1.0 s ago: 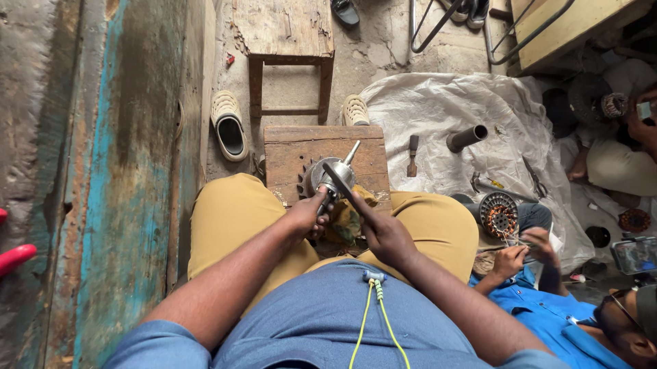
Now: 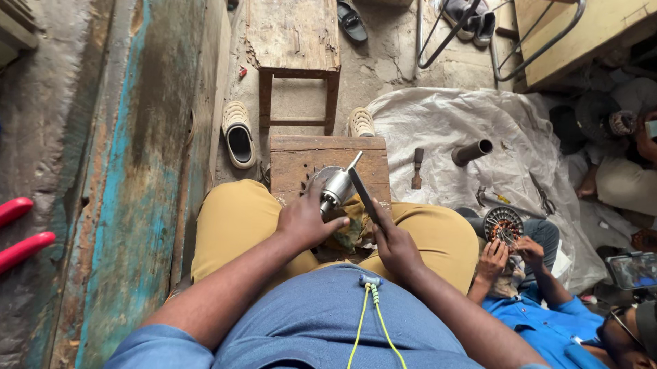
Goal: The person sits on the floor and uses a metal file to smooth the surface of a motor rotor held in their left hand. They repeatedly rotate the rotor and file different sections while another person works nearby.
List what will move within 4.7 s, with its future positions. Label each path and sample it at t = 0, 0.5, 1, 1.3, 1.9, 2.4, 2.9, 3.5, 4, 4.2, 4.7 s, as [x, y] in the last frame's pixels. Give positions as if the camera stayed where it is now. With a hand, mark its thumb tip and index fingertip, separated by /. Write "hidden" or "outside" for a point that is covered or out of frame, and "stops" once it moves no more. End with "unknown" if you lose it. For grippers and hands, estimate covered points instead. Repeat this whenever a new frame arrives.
flat metal file: [363, 195] [370, 187] [353, 186] [342, 169] [356, 182] [366, 192] [365, 193] [369, 191] [353, 204] [348, 190] [334, 176]
left hand: [342, 223]/[316, 183] [339, 210]/[319, 175] [342, 209]/[320, 173] [341, 210]/[321, 174] [341, 208]/[321, 172] [331, 207]/[328, 172] [323, 208]/[318, 172] [335, 210]/[317, 181] [340, 212]/[327, 170] [339, 212]/[324, 174] [340, 211]/[321, 171]
right hand: [375, 228]/[375, 197] [377, 218]/[381, 190] [364, 213]/[364, 188] [352, 195]/[351, 173] [364, 210]/[365, 188] [371, 223]/[376, 196] [369, 223]/[375, 196] [372, 221]/[379, 194] [367, 233]/[363, 210] [362, 220]/[359, 197] [348, 204]/[344, 184]

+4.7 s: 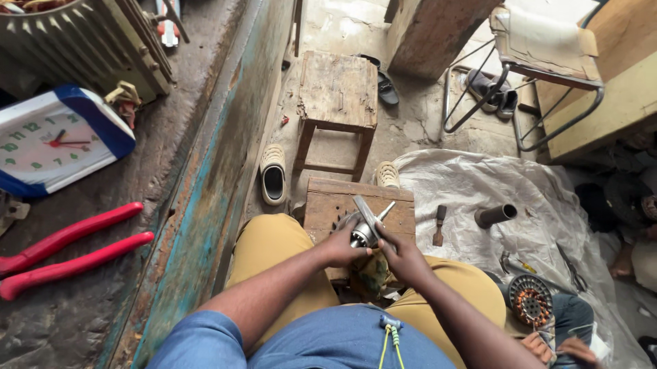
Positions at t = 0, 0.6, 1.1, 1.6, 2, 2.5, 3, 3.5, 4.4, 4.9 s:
flat metal file: [369, 219] [367, 208] [366, 205] [367, 209] [369, 205] [371, 207] [368, 222] [384, 220] [393, 253] [375, 217]
left hand: [371, 254]/[355, 214] [373, 257]/[356, 211] [369, 254]/[353, 210] [371, 256]/[359, 214] [374, 256]/[356, 214] [374, 257]/[356, 212] [374, 257]/[356, 215] [372, 250]/[349, 212] [363, 234]/[356, 258] [361, 239]/[363, 262]
right hand: [380, 247]/[377, 228] [376, 232]/[373, 215] [373, 229]/[371, 211] [372, 228]/[369, 210] [376, 229]/[373, 209] [378, 233]/[375, 213] [378, 252]/[374, 228] [392, 247]/[390, 227] [406, 283]/[402, 260] [385, 244]/[381, 224]

